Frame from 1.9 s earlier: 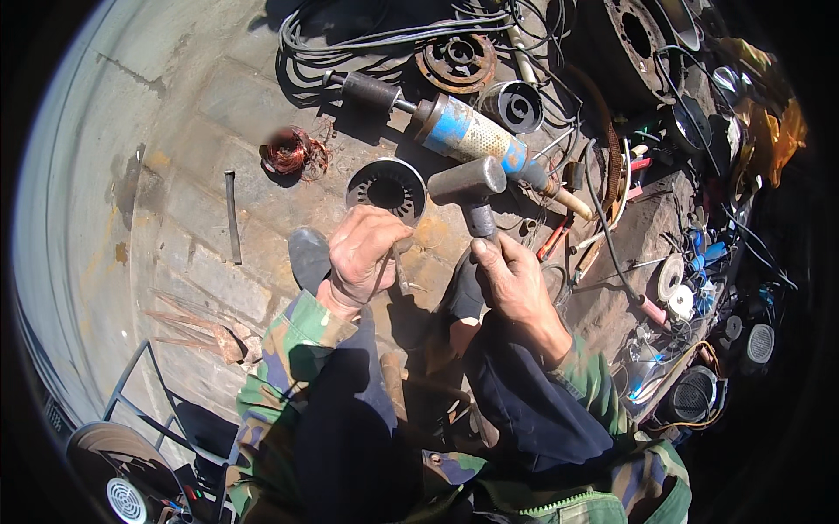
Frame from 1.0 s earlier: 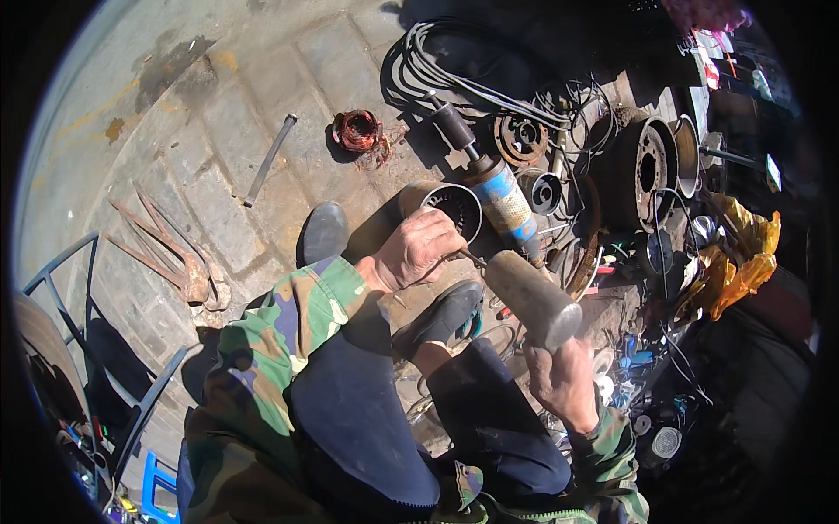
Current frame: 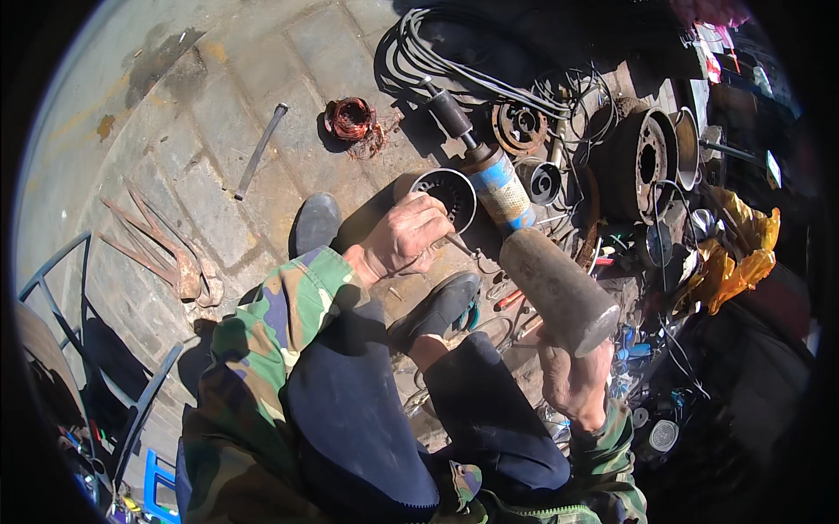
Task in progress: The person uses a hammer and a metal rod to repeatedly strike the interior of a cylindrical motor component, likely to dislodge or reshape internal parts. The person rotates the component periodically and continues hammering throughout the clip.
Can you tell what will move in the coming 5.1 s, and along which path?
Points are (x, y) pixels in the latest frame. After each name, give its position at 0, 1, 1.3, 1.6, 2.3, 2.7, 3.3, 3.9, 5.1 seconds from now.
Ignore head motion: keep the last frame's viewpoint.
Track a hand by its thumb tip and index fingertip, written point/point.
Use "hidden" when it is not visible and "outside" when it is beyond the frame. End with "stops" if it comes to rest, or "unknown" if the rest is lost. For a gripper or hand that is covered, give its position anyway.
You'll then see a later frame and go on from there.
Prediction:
steel hammer with wooden handle: (564, 308) (493, 230) (495, 235) (496, 237) (654, 361) (622, 325) (514, 284) (527, 248) (510, 243)
thin metal punch rod: (454, 240) (440, 232) (417, 204) (411, 205) (470, 241) (460, 239) (450, 233) (422, 188) (402, 231)
left hand: (431, 240)/(446, 230) (457, 229)/(458, 217) (456, 213)/(453, 205) (446, 212)/(443, 206) (444, 241)/(466, 230) (439, 236)/(458, 226) (441, 234)/(458, 222) (458, 202)/(457, 191) (446, 219)/(445, 211)
right hand: (540, 342)/(541, 316) (484, 267)/(479, 286) (486, 268)/(479, 294) (489, 272)/(480, 297) (617, 332)/(575, 326) (568, 351)/(574, 305) (521, 323)/(529, 311) (523, 279)/(502, 300) (509, 279)/(485, 294)

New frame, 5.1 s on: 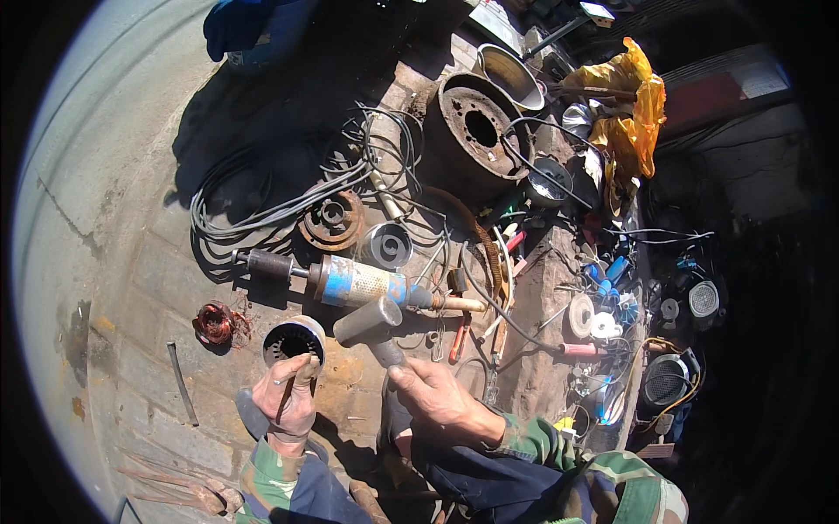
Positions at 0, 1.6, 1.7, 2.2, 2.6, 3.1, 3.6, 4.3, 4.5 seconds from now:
steel hammer with wooden handle: (378, 337) (387, 347) (389, 345) (393, 334) (393, 335) (474, 351) (490, 368) (398, 334) (381, 345)
thin metal punch rod: (285, 397) (306, 387) (302, 391) (255, 360) (280, 366) (347, 352) (347, 342) (335, 354) (333, 350)
left hand: (308, 364)/(304, 358) (317, 364)/(314, 353) (315, 363)/(310, 353) (282, 350)/(283, 339) (305, 356)/(302, 344) (336, 359)/(336, 346) (345, 349)/(335, 341) (329, 358)/(328, 345) (331, 352)/(330, 340)
right hand: (394, 369)/(395, 388) (399, 388)/(417, 395) (400, 383)/(415, 397) (406, 370)/(413, 388) (406, 371)/(413, 389) (444, 402)/(430, 386) (428, 397)/(424, 376) (413, 368)/(423, 386) (394, 364)/(402, 385)

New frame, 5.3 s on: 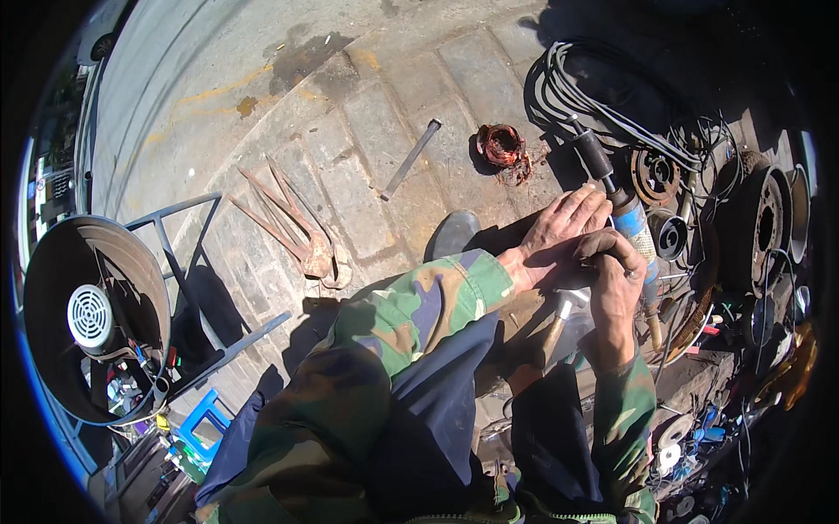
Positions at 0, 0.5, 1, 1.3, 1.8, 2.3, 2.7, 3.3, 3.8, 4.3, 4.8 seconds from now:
steel hammer with wooden handle: (565, 309) (565, 309) (565, 309) (565, 309) (565, 309) (565, 309) (565, 309) (576, 300) (746, 272) (683, 277) (705, 273)
thin metal punch rod: (642, 273) (672, 276) (633, 268) (634, 264) (635, 264) (637, 269) (567, 261) (600, 252) (616, 243) (611, 254) (621, 246)
cylindrical motor stator housing: (572, 249) (599, 240) (585, 241) (587, 237) (580, 233) (553, 242) (590, 243) (591, 218) stops
left hand: (597, 243)/(607, 202) (613, 258)/(618, 202) (591, 266)/(612, 215) (597, 264)/(610, 210) (590, 211)/(598, 191) (586, 211)/(597, 195) (585, 258)/(610, 222) (602, 258)/(616, 240) (606, 250)/(619, 235) stops
right hand: (598, 261)/(587, 260) (769, 315)/(756, 348) (660, 269)/(667, 297) (651, 265)/(659, 292) (649, 266)/(653, 292) (620, 257)/(610, 267) (605, 265)/(629, 221) (561, 311)/(560, 317) (699, 325)/(732, 280) (680, 315)/(700, 284) (682, 310)/(699, 293)

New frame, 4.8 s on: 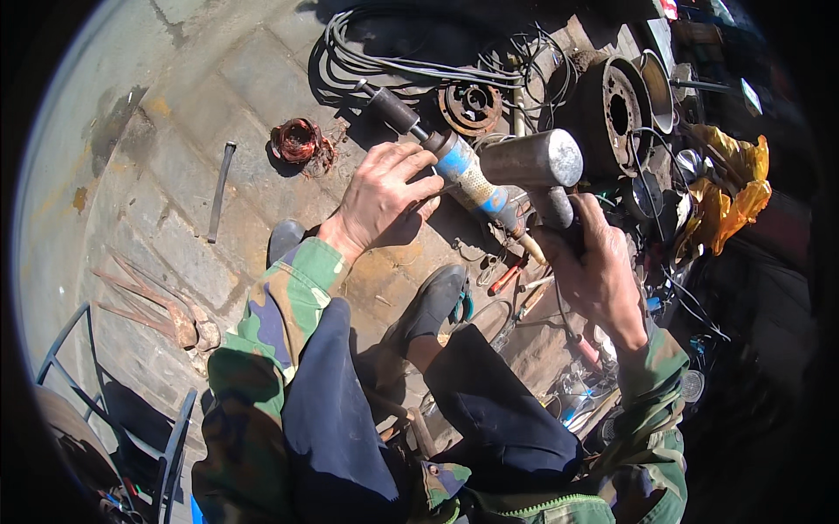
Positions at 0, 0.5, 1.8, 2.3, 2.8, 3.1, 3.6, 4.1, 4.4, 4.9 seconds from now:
steel hammer with wooden handle: (544, 183) (498, 225) (426, 260) (447, 250) (528, 224) (617, 257) (510, 228) (440, 254) (438, 262) (438, 262)
thin metal punch rod: (446, 190) (435, 200) (398, 145) (437, 193) (448, 202) (452, 202) (442, 202) (430, 189) (394, 141) (405, 163)
left hand: (434, 200)/(437, 183) (429, 206)/(435, 188) (423, 158)/(421, 155) (443, 200)/(430, 196) (449, 212)/(444, 204) (444, 208)/(440, 200) (438, 204)/(432, 198) (449, 191)/(441, 184) (433, 163)/(428, 156) (437, 183)/(430, 175)
right hand: (536, 229)/(549, 204) (483, 264)/(490, 254) (423, 273)/(421, 280) (441, 265)/(442, 276) (552, 277)/(560, 236) (550, 271)/(568, 219) (514, 272)/(531, 252) (436, 268)/(435, 284) stops

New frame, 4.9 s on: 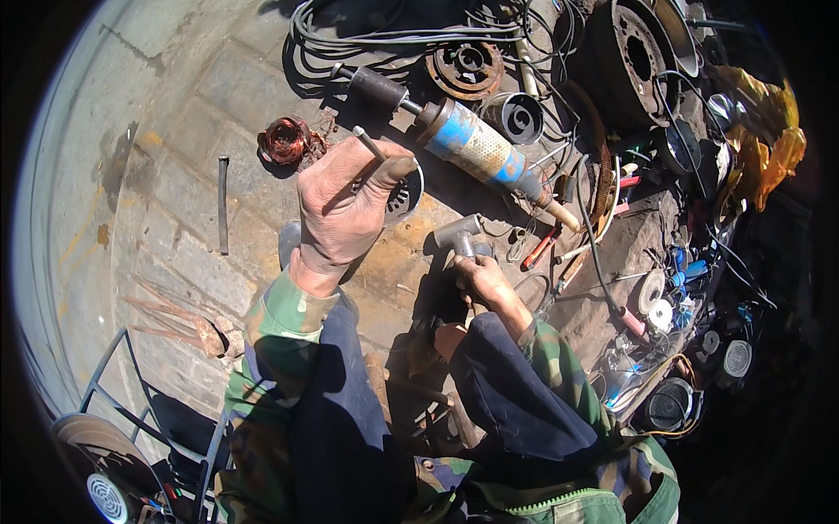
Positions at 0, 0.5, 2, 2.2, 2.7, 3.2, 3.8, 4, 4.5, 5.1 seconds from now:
steel hammer with wooden handle: (461, 241) (488, 217) (497, 190) (459, 223) (459, 234) (459, 234) (471, 229) (470, 229) (755, 333) (547, 233)
thin metal punch rod: (375, 148) (436, 171) (441, 177) (430, 166) (363, 122) (358, 128) (447, 162) (442, 159) (468, 198) (461, 197)
left hand: (415, 165)/(408, 155) (430, 184)/(422, 172) (429, 182)/(425, 171) (438, 169)/(427, 160) (403, 144)/(390, 143) (402, 147)/(391, 145) (440, 177)/(430, 165) (432, 181)/(424, 166) (443, 201)/(443, 191) (444, 201)/(441, 191)
right hand: (456, 254)/(458, 272) (481, 244)/(484, 258) (482, 235)/(483, 248) (455, 244)/(459, 261) (453, 252)/(458, 266) (455, 252)/(459, 266) (467, 243)/(471, 257) (465, 242)/(469, 259) (636, 327)/(630, 270) (572, 280)/(578, 254)

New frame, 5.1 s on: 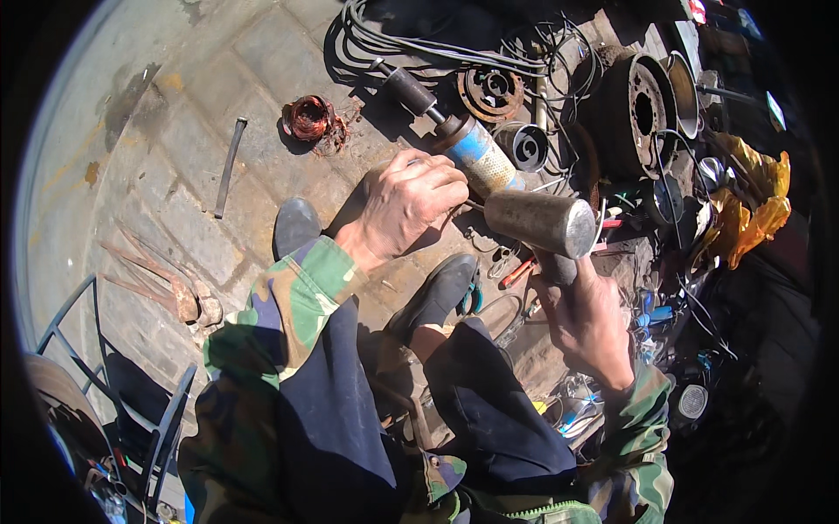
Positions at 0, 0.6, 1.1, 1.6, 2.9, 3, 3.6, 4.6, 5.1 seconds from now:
steel hammer with wooden handle: (549, 246) (552, 234) (445, 247) (445, 246) (575, 240) (590, 236) (695, 319) (444, 237) (444, 238)
thin metal punch rod: (472, 204) (469, 197) (441, 164) (402, 115) (483, 209) (483, 209) (481, 207) (412, 118) (390, 106)
left hand: (456, 205)/(456, 196) (450, 196)/(451, 185) (450, 171)/(441, 163) (435, 145)/(426, 137) (455, 204)/(458, 196) (455, 204)/(458, 196) (454, 208)/(457, 199) (437, 138)/(418, 132) (422, 132)/(418, 126)
right hand: (565, 289)/(572, 269) (532, 270)/(544, 235) (438, 257)/(436, 273) (441, 258)/(438, 274) (559, 286)/(568, 248) (569, 291)/(583, 252) (604, 302)/(612, 269) (436, 255)/(435, 267) (436, 256)/(435, 269)

